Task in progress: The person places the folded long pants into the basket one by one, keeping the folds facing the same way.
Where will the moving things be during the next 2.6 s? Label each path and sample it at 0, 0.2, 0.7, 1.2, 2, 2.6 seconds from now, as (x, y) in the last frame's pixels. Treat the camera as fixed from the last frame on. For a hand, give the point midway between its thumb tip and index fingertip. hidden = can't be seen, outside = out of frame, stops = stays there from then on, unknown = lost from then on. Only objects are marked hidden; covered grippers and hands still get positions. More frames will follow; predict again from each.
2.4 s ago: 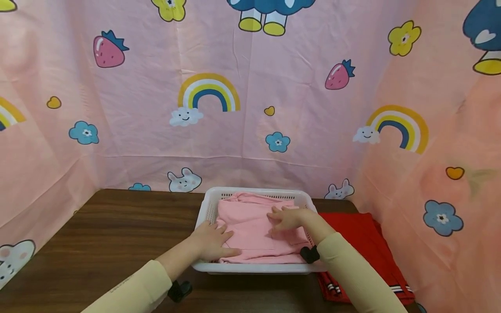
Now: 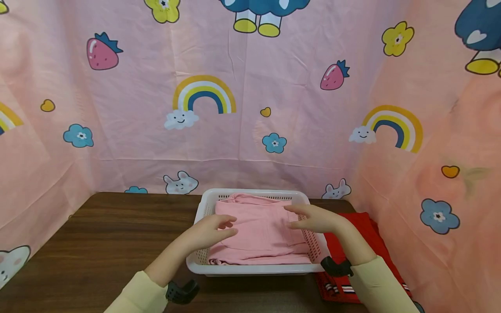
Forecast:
left hand: (230, 225) (233, 225) (243, 226) (263, 231) (287, 256) (297, 272)
right hand: (278, 217) (284, 218) (303, 226) (327, 228) (356, 225) (373, 225)

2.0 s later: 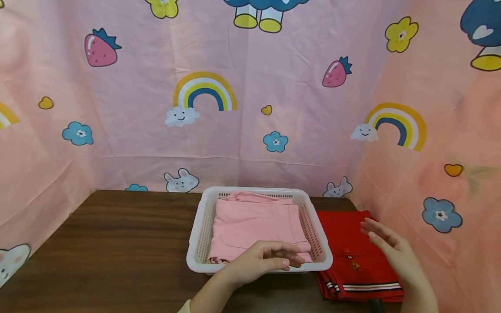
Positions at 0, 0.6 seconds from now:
left hand: (288, 256) (298, 272)
right hand: (358, 225) (375, 224)

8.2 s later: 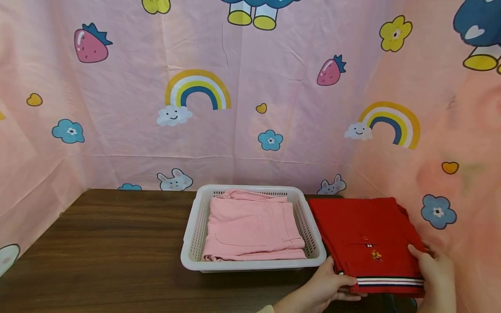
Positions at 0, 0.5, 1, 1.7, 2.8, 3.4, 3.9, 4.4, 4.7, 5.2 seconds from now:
folded red pants with striped waistband: (369, 237) (371, 231) (359, 228) (348, 224) (323, 221) (310, 217) (296, 214) (285, 213) (277, 212) (265, 209)
left hand: (346, 269) (346, 265) (335, 262) (320, 252) (293, 236) (270, 225) (255, 220) (242, 215) (235, 214) (221, 215)

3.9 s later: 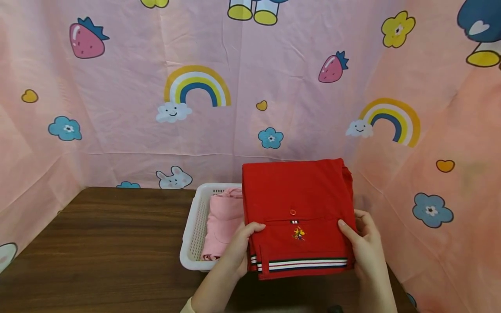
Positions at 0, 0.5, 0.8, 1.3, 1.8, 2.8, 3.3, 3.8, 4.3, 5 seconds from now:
folded red pants with striped waistband: (297, 213) (285, 212) (278, 211) (266, 208) (261, 211) (261, 211) (256, 203) (254, 203) (249, 206) (251, 209)
left hand: (256, 219) (242, 214) (235, 213) (221, 214) (218, 215) (219, 216) (221, 214) (226, 216) (229, 215) (186, 201)
right hand: (333, 214) (320, 213) (314, 212) (301, 208) (297, 209) (311, 207) (315, 203) (309, 204) (279, 213) (287, 213)

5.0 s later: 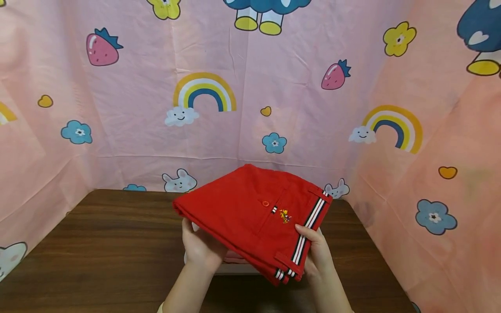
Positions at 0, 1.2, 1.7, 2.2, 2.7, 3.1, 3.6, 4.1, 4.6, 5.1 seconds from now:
folded red pants with striped waistband: (257, 214) (259, 222) (261, 220) (261, 217) (263, 214) (263, 214) (261, 215) (259, 215) (257, 223) (256, 226)
left hand: (193, 205) (205, 215) (205, 206) (207, 205) (215, 202) (216, 202) (213, 200) (211, 199) (210, 207) (209, 212)
right hand: (292, 217) (300, 218) (300, 218) (306, 207) (305, 198) (302, 200) (299, 203) (294, 205) (290, 212) (288, 216)

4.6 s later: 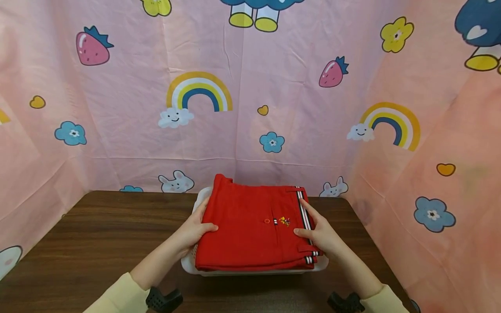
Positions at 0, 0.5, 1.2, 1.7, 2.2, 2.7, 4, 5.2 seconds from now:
left hand: (208, 209) (206, 214) (212, 222) (220, 236) (219, 238) (219, 239) (210, 206) (208, 200)
right hand: (288, 212) (286, 216) (289, 219) (284, 233) (282, 237) (281, 240) unknown

